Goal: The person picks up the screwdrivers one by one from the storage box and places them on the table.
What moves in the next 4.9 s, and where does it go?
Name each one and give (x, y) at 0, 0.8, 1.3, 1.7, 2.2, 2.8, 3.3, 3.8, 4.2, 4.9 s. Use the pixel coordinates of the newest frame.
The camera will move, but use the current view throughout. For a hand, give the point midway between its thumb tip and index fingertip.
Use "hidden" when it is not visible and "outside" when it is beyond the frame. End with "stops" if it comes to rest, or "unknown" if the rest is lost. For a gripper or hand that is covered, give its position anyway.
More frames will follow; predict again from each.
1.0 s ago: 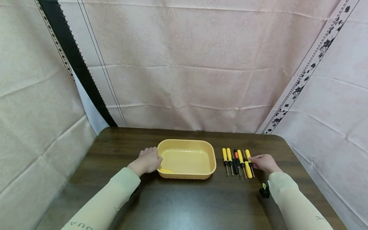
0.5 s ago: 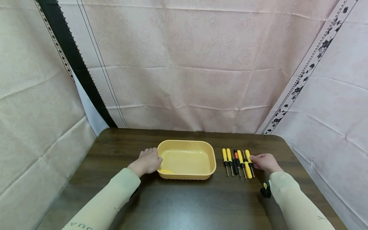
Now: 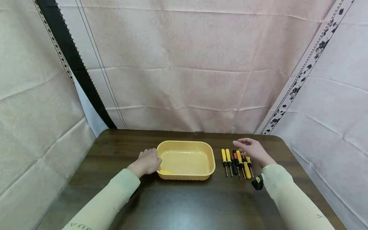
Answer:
yellow-handled screwdriver: (167, 172) (167, 172) (167, 172) (169, 173) (181, 166) (189, 161) (188, 161) (187, 161) (186, 162) (203, 140)
right hand: (235, 142) (195, 148) (176, 167) (174, 172) (181, 168) (188, 163) (187, 164) (187, 164) (186, 165) (202, 143)

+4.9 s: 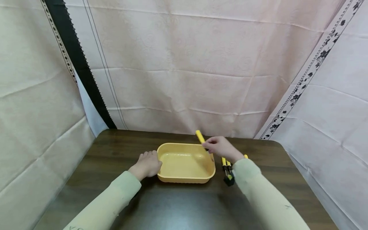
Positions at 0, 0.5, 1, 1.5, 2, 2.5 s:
yellow-handled screwdriver: (204, 143) (242, 151) (253, 162) (253, 166) stops
right hand: (202, 146) (240, 153) (251, 164) (252, 169) stops

